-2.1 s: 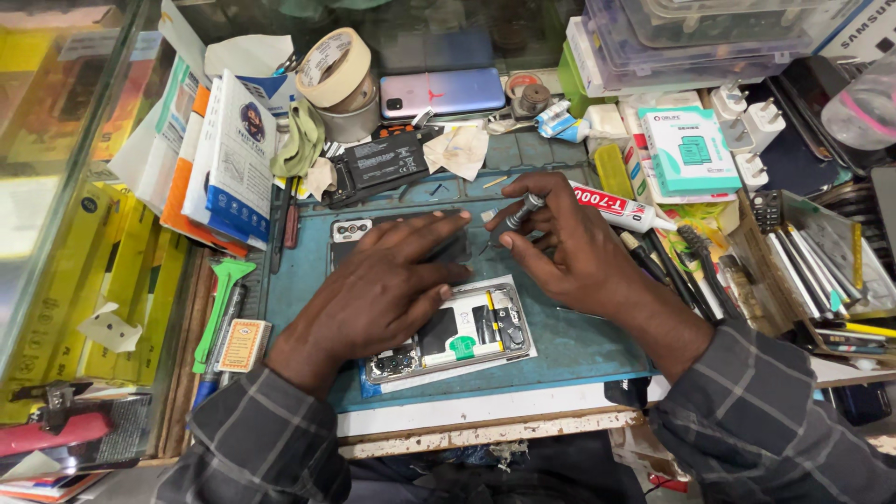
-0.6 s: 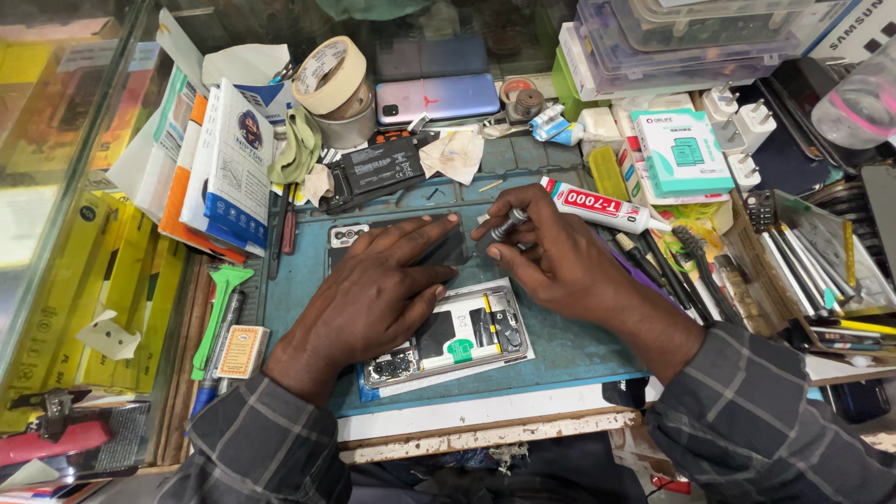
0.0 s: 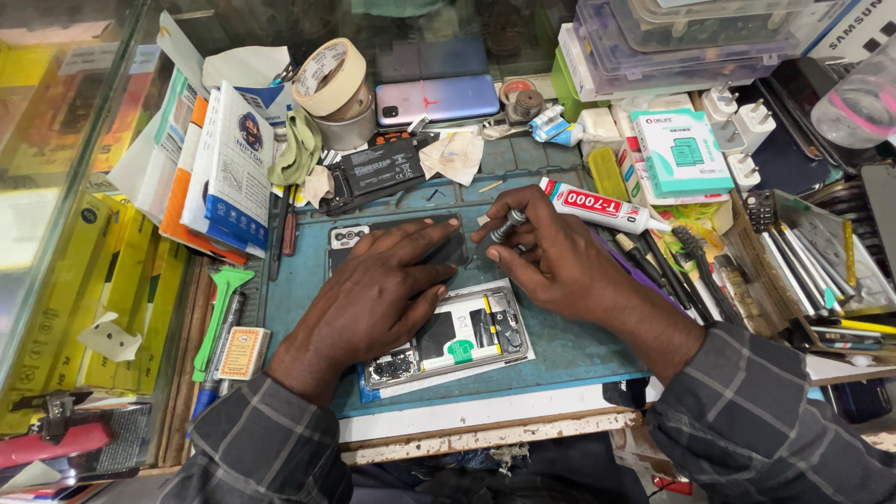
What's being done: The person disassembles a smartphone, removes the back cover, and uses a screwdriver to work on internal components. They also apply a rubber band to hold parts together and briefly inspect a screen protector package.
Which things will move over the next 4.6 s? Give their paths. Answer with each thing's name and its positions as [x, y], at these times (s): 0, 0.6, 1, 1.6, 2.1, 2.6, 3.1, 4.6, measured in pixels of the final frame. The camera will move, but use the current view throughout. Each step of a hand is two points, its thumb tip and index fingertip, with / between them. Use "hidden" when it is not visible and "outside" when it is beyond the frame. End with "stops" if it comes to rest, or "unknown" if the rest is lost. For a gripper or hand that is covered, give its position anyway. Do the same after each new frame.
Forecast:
grey precision screwdriver: [504, 228] [500, 237] [499, 236] [510, 234] [511, 240] [514, 250] [515, 244] [410, 273]
left hand: [441, 297]/[447, 277] [451, 291]/[450, 277] [446, 284]/[450, 273] [443, 279]/[459, 271] [449, 279]/[472, 278] [457, 293]/[466, 302] [429, 288]/[441, 273] [407, 396]/[364, 307]
right hand: [495, 255]/[498, 215] [498, 257]/[503, 216] [504, 254]/[511, 211] [512, 250]/[526, 211] [512, 259]/[525, 219] [501, 274]/[500, 212] [507, 267]/[505, 194] [414, 296]/[386, 240]

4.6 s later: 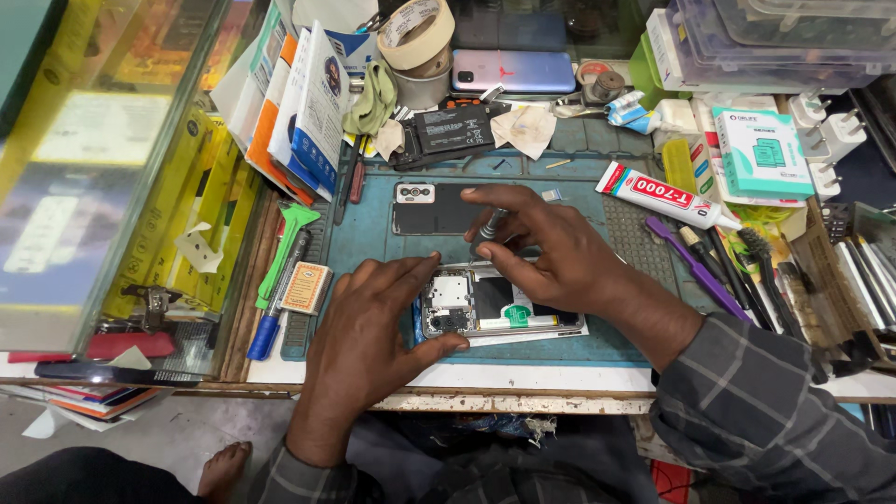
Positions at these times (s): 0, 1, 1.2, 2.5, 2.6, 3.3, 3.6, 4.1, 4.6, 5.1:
grey precision screwdriver: [487, 228] [487, 241] [480, 239] [485, 241] [495, 231] [627, 214] [629, 228] [643, 240] [659, 254] [659, 254]
left hand: [463, 348]/[432, 256] [466, 343]/[435, 256] [466, 345]/[435, 257] [464, 342]/[444, 266] [465, 343]/[443, 265] [464, 344]/[442, 267] [462, 345]/[442, 268] [467, 347]/[446, 258] [468, 352]/[445, 259] [465, 356]/[450, 265]
right hand: [486, 252]/[471, 191] [471, 263]/[456, 200] [468, 262]/[459, 191] [471, 269]/[459, 210] [477, 254]/[469, 184] [620, 239]/[612, 182] [619, 250]/[611, 201] [591, 330]/[573, 251] [565, 345]/[536, 254] [565, 349]/[525, 266]

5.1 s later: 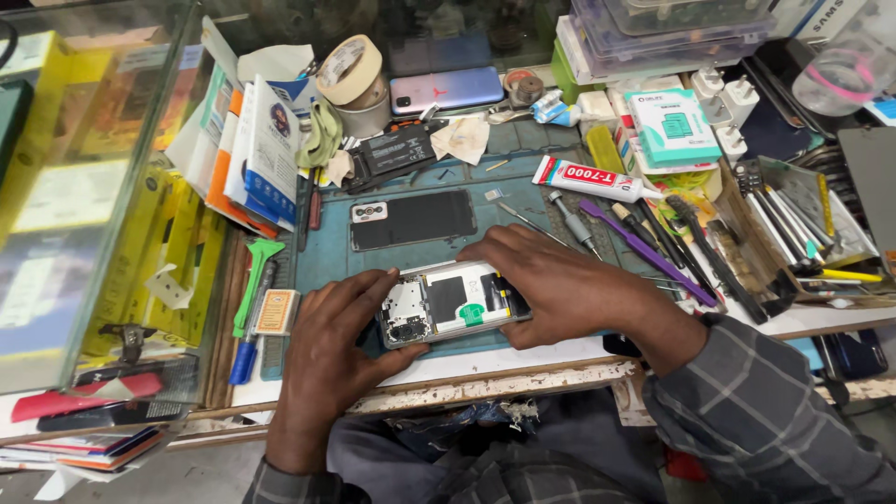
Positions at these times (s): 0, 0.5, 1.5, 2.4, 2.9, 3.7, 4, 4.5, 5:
opened smartphone with exposed internals: [454, 302] [438, 325] [513, 486] [518, 482] [504, 406] [536, 452] [499, 414] outside [469, 500]
green rubber band: hidden hidden hidden [556, 374] [517, 435] [586, 426] [587, 429] [589, 434] outside
left hand: [422, 352]/[392, 271] [401, 395]/[275, 234] [505, 458]/[546, 414] [528, 464]/[556, 394] [532, 430]/[516, 360] [532, 503]/[544, 384] [518, 441]/[511, 376] outside/[578, 452] outside/[497, 447]
right hand: [512, 330]/[463, 262] [501, 382]/[473, 273] [691, 211]/[702, 213] [568, 350]/[552, 374] [559, 490]/[544, 459] [658, 490]/[534, 342] outside/[542, 445] [669, 448]/[516, 402] outside

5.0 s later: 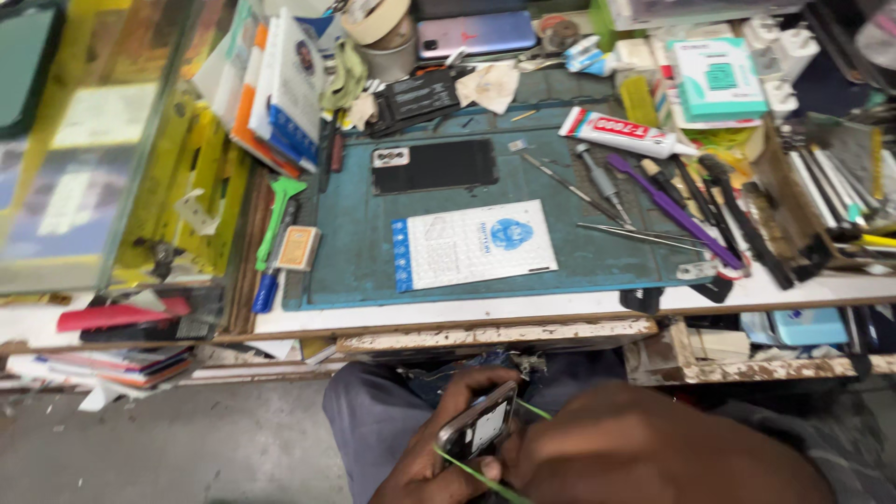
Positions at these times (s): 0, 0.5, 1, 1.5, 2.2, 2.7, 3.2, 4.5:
opened smartphone with exposed internals: [479, 427] [443, 463] [460, 428] [435, 449] [461, 424] [416, 426] [426, 427] [496, 399]
green rubber band: [486, 469] [520, 398] [457, 433] [495, 390] [456, 435] [386, 383] [341, 426] hidden
left hand: [494, 472]/[509, 384] [486, 500]/[503, 415] [447, 468]/[463, 396] [446, 479]/[482, 409] [463, 449]/[450, 383] [418, 419]/[446, 364] [355, 390]/[358, 330] [497, 382]/[540, 360]
right hand: outside/[579, 496] [627, 288]/[516, 290] outside/[495, 488] [661, 311]/[585, 348] [484, 491]/[473, 458] [504, 401]/[501, 351] [513, 426]/[498, 406] [740, 142]/[757, 141]

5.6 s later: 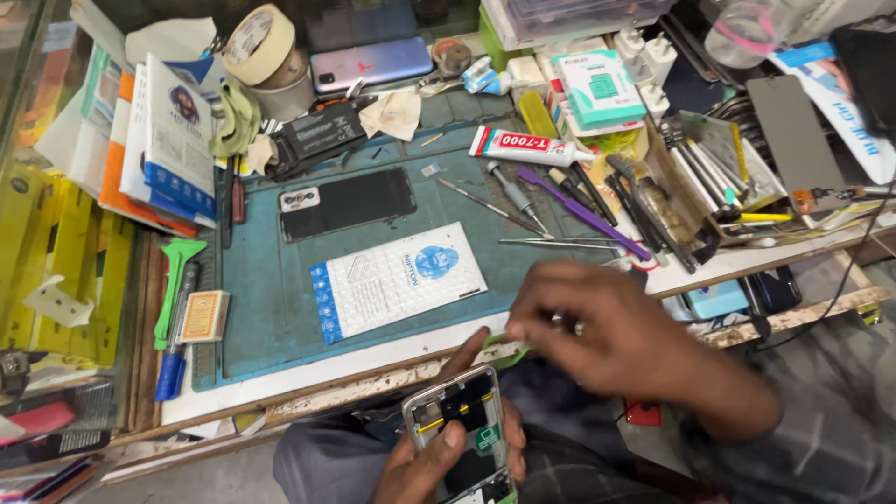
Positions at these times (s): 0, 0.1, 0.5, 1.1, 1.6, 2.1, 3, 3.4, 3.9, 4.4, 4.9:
opened smartphone with exposed internals: [462, 445] [459, 447] [451, 460] [432, 454] [463, 465] [426, 456] [434, 442] [437, 436] [437, 460] [450, 470] [455, 471]
green rubber band: [507, 497] [504, 501] outside outside hidden hidden hidden hidden outside outside outside
green rubber band: [505, 350] [489, 356] [470, 344] [476, 414] [475, 404] [450, 455] [480, 491] [439, 431] [428, 405] [441, 411] [446, 408]
left hand: [453, 426]/[487, 345] [446, 428]/[492, 363] [449, 444]/[496, 397] [439, 436]/[475, 390] [473, 502]/[471, 412] [451, 492]/[471, 427] [474, 468]/[481, 416] [468, 445]/[473, 400] [434, 433]/[481, 400] [449, 433]/[501, 419] [458, 435]/[500, 418]
right hand: [520, 328]/[530, 325] [506, 352]/[516, 349] [498, 314]/[470, 329] [531, 433]/[532, 418] [566, 358]/[464, 315] [515, 451]/[535, 424] [486, 498]/[455, 466] [469, 460]/[461, 427] [495, 392]/[465, 353] [493, 414]/[464, 374] [494, 401]/[463, 370]

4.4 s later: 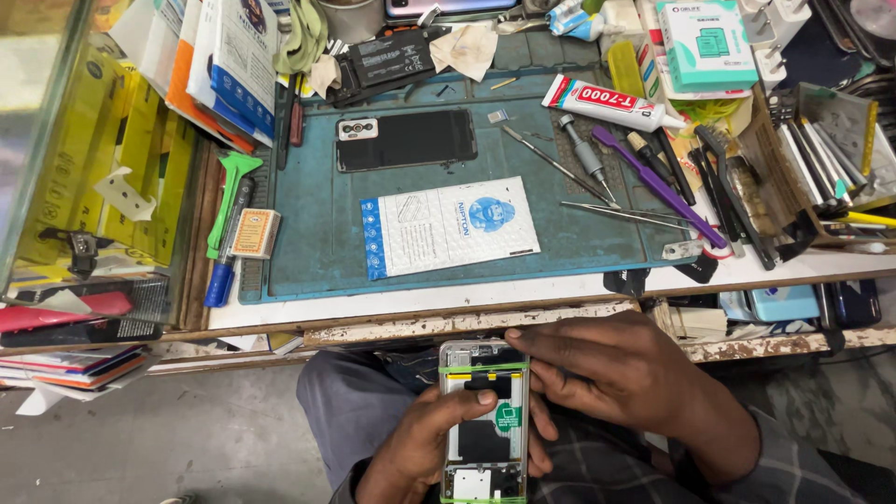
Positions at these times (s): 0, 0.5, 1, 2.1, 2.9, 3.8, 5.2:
opened smartphone with exposed internals: [484, 427] [489, 429] [491, 400] [505, 424] [519, 446] [522, 340] [506, 304]
green rubber band: [483, 500] [489, 502] hidden [511, 502] hidden [426, 365] [426, 266]
green rubber band: [483, 368] [488, 366] [491, 387] [501, 354] [535, 378] [619, 346] [594, 364]
left hand: [489, 391]/[540, 388] [496, 395]/[540, 386] [524, 390]/[509, 340] [511, 396]/[559, 373] [536, 400]/[583, 405] [415, 382]/[480, 336] [489, 323]/[393, 204]
right hand: [538, 382]/[516, 336] [540, 369]/[515, 332] [504, 422]/[485, 357] [568, 370]/[526, 316] [562, 394]/[523, 357] [642, 330]/[608, 317] [608, 334]/[582, 317]

